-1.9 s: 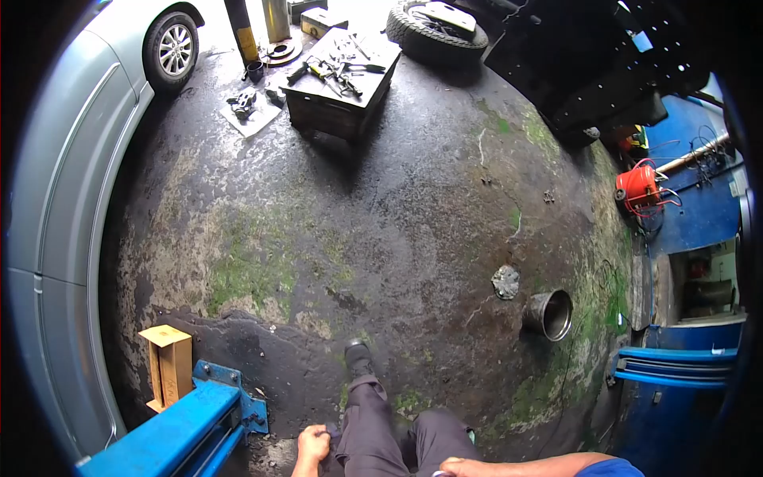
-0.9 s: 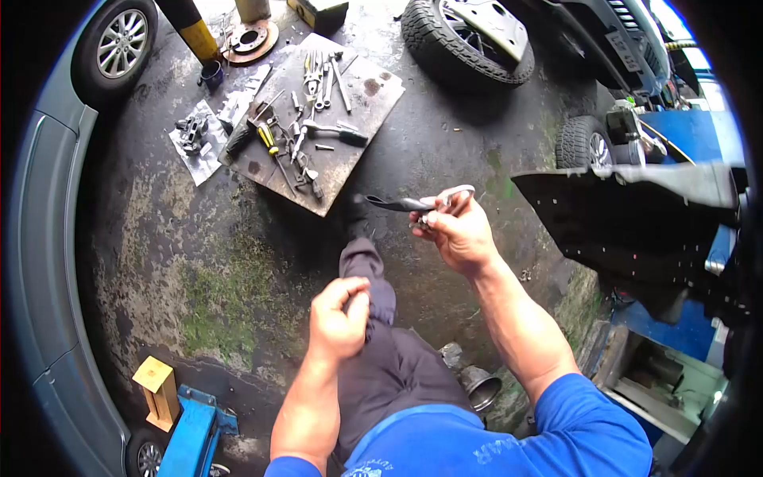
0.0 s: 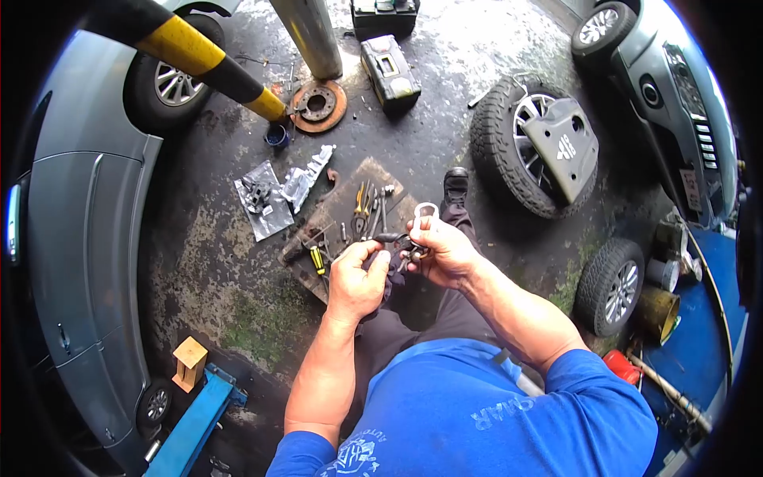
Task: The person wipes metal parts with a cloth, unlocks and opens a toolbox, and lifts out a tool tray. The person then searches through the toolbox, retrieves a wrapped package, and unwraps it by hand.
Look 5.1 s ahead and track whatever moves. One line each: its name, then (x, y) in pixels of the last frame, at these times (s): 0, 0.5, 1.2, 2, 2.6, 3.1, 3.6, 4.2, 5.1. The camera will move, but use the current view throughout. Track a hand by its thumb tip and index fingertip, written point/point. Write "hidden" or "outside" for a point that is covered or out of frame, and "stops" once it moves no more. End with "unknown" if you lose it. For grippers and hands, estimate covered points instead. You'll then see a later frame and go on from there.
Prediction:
key bunch with carabiner and black strap: (416, 236) (473, 111) (516, 31) outside outside (443, 28) (427, 48) hidden hidden
purple cloth rag: (389, 280) (474, 142) (487, 76) hidden hidden (446, 64) (419, 62) (430, 65) (431, 67)
left hand: (383, 255)/(377, 244) (473, 117)/(468, 122) (461, 53)/(470, 57) (528, 37)/(527, 44) (535, 18)/(533, 18) (433, 66)/(428, 69) (408, 65)/(408, 68) stops
right hand: (412, 232)/(409, 227) (473, 102)/(463, 98) (484, 41)/(472, 35) outside outside (436, 25)/(437, 28) (419, 47)/(418, 48) (414, 58)/(412, 57) (416, 65)/(414, 64)

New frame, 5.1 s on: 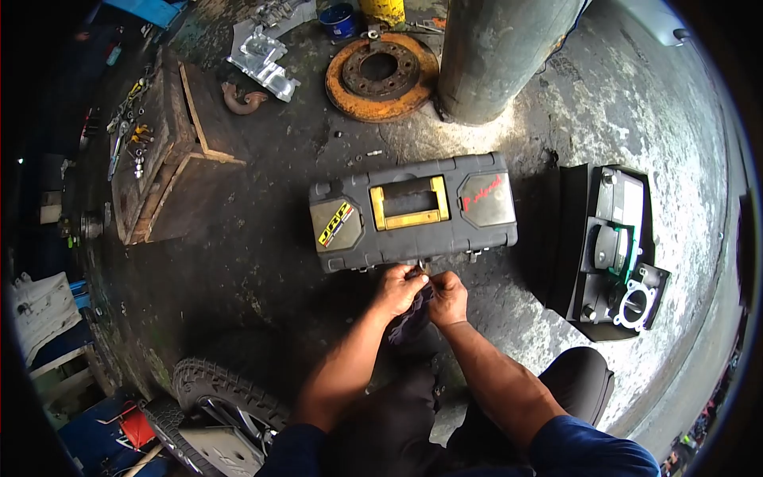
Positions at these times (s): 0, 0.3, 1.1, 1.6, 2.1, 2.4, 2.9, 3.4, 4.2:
key bunch with carabiner and black strap: hidden hidden (465, 273) (458, 233) (452, 235) stops
purple cloth rag: (411, 317) (411, 313) (357, 265) (317, 242) (291, 261) (288, 258) (292, 260) (288, 260) (283, 286)
black toolbox with yellow handle: (412, 211) (412, 211) (412, 211) (397, 209) (368, 212) (357, 213) (356, 215) (344, 217) (355, 223)
left hand: (426, 276)/(429, 271) (430, 275)/(432, 272) (361, 218)/(345, 204) (305, 223)/(298, 204) (274, 242)/(274, 227) stops
right hand: (430, 284)/(432, 281) (431, 282)/(433, 279) (455, 249)/(468, 248) (434, 172)/(439, 168) (367, 150)/(368, 141) (380, 157)/(377, 152) (356, 151)/(355, 149) (368, 155)/(358, 158) (311, 244)/(304, 238)

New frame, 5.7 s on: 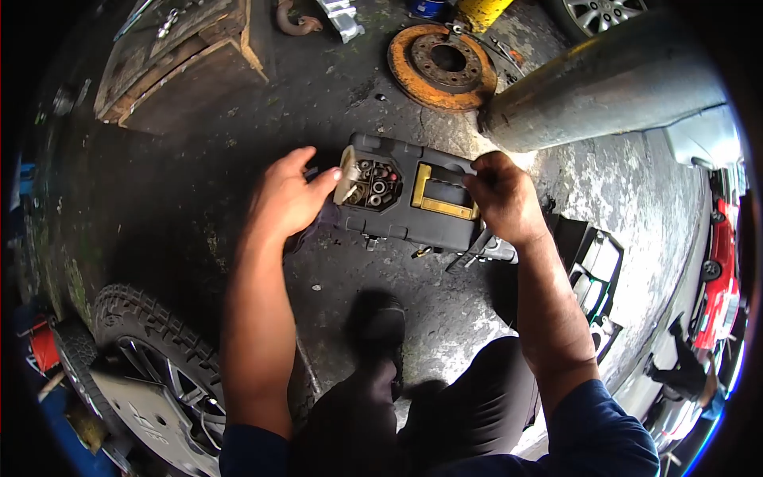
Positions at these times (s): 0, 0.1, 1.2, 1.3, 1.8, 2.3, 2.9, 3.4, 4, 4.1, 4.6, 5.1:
key bunch with carabiner and black strap: (479, 248) (479, 248) (473, 236) (467, 242) (495, 282) (484, 287) (444, 302) (438, 278) (453, 297) (455, 300) (466, 315) (557, 341)
purple cloth rag: (312, 227) (314, 227) (348, 236) (350, 260) (455, 316) (471, 314) (411, 335) (419, 309) (421, 318) (421, 317) (401, 325) (558, 430)
small brass padlock: (420, 253) (420, 253) (420, 253) (420, 253) (420, 253) (420, 253) (420, 253) (437, 262) (440, 256) (435, 258) (431, 268) hidden
left hand: (328, 171)/(308, 151) (359, 190)/(337, 164) (389, 186)/(349, 144) (370, 203)/(357, 180) (470, 288)/(477, 267) (486, 290)/(487, 284) (426, 290)/(422, 286) (437, 255)/(437, 262) (441, 256)/(431, 251) (439, 254)/(432, 249) (428, 277)/(423, 271) (592, 386)/(597, 380)
right hand: (467, 181)/(474, 170) (472, 193)/(479, 183) (487, 230)/(508, 206) (487, 221)/(500, 199) (515, 278)/(514, 256) (497, 303)/(498, 288) (450, 294)/(446, 292) (443, 293)/(447, 284) (449, 284)/(450, 281) (446, 277)/(447, 273) (475, 290)/(472, 288) (594, 326)/(585, 323)

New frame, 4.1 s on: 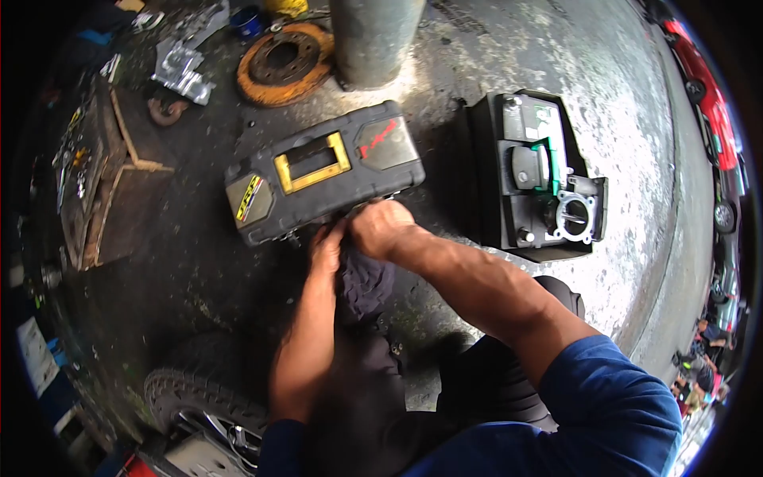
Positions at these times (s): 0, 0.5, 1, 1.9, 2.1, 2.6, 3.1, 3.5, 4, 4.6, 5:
key bunch with carabiner and black strap: (398, 249) (419, 258) (498, 244) (570, 406) (542, 398) (554, 411) (555, 422) (550, 418) (544, 413) (536, 407) (538, 400)
purple cloth rag: (366, 281) (353, 298) (495, 359) hidden hidden hidden hidden hidden hidden hidden hidden
small brass padlock: (340, 223) (338, 233) hidden hidden hidden hidden (442, 252) stops
left hand: (344, 217)/(346, 216) (350, 243)/(348, 239) (529, 276)/(530, 264) (570, 417)/(584, 400) (527, 435)/(526, 413) (544, 436)/(538, 426) (531, 433)/(528, 425) (550, 453)/(546, 448) (548, 451)/(542, 447) (527, 430)/(519, 421) (530, 433)/(526, 421)
right hand: (359, 233)/(364, 230) (394, 230)/(398, 230) (511, 193)/(495, 197) (574, 428)/(564, 413) (541, 422)/(540, 404) (552, 417)/(540, 389) (556, 427)/(541, 414) (518, 421)/(514, 414) (532, 433)/(523, 419) (539, 424)/(525, 405) (536, 419)/(527, 392)

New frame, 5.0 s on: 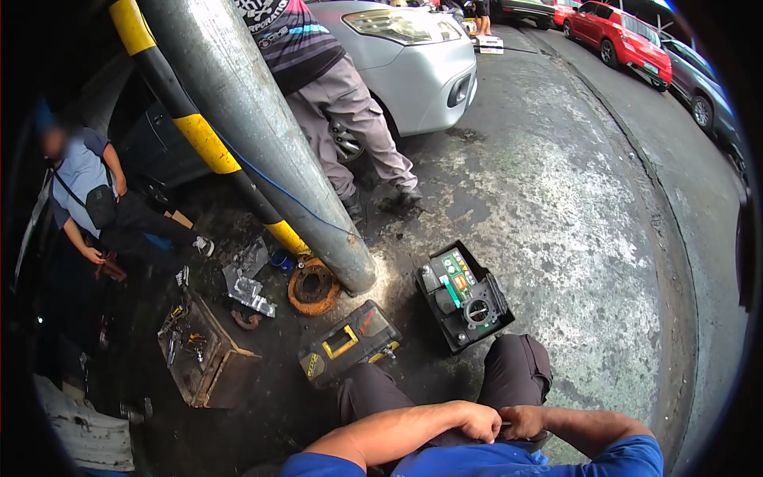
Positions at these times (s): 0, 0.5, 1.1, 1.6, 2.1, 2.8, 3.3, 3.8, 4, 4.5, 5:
purple cloth rag: hidden hidden hidden (301, 401) (329, 407) (332, 403) (305, 379) (294, 357) (291, 370) (323, 400) (324, 396)
small brass padlock: (374, 355) (374, 355) (374, 355) (374, 355) (374, 355) (338, 351) (303, 328) (337, 353) (342, 354) (343, 356) (357, 347)
left hand: (487, 444)/(489, 440) (489, 442)/(488, 441) (492, 441)/(492, 443) (281, 371)/(283, 362) (329, 383)/(322, 380) (329, 384)/(322, 381) (296, 357)/(291, 356) (279, 329)/(273, 330) (279, 352)/(277, 349) (323, 375)/(322, 370) (322, 369)/(319, 364)
right hand: (502, 439)/(495, 425) (503, 438)/(494, 427) (516, 447)/(500, 445) (415, 371)/(415, 359) (386, 381)/(389, 368) (367, 373)/(370, 369) (327, 343)/(332, 335) (369, 372)/(371, 368) (373, 371)/(374, 366) (375, 373)/(378, 369) (384, 369)/(386, 363)

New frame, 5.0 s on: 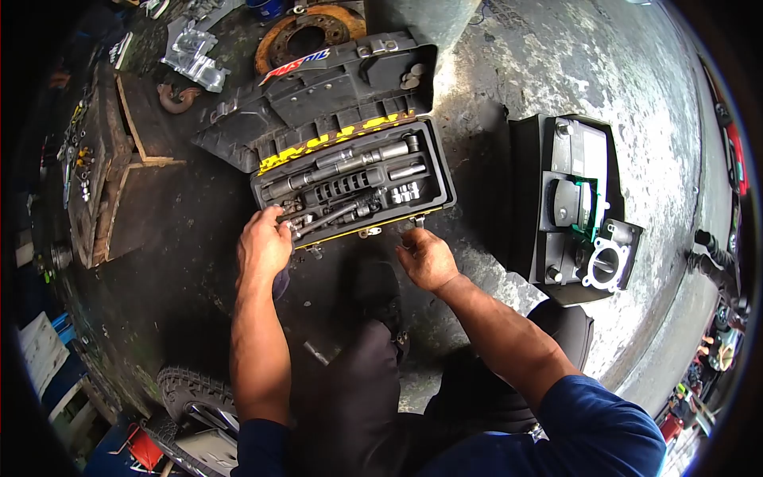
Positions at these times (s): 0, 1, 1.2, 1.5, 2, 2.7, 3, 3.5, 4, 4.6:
purple cloth rag: (280, 283) (227, 251) (243, 268) (327, 280) (340, 279) (347, 270) (366, 264) (388, 245) (382, 243) (374, 247)
black toolbox with yellow handle: (346, 167) (345, 167) (348, 176) (349, 178) (344, 185) (358, 174) stops
left hand: (285, 223)/(281, 211) (190, 207)/(180, 176) (217, 210)/(211, 183) (353, 211)/(351, 183) (367, 210)/(356, 189) (372, 207)/(372, 178) (397, 203)/(401, 168) (421, 191)/(435, 153) (408, 185)/(410, 158) (398, 192)/(408, 165)
right hand: (401, 249)/(406, 238) (436, 92)/(444, 74) (460, 171)/(461, 146) (442, 200)/(455, 183) (396, 170)/(404, 128) (491, 140)/(486, 128) stops

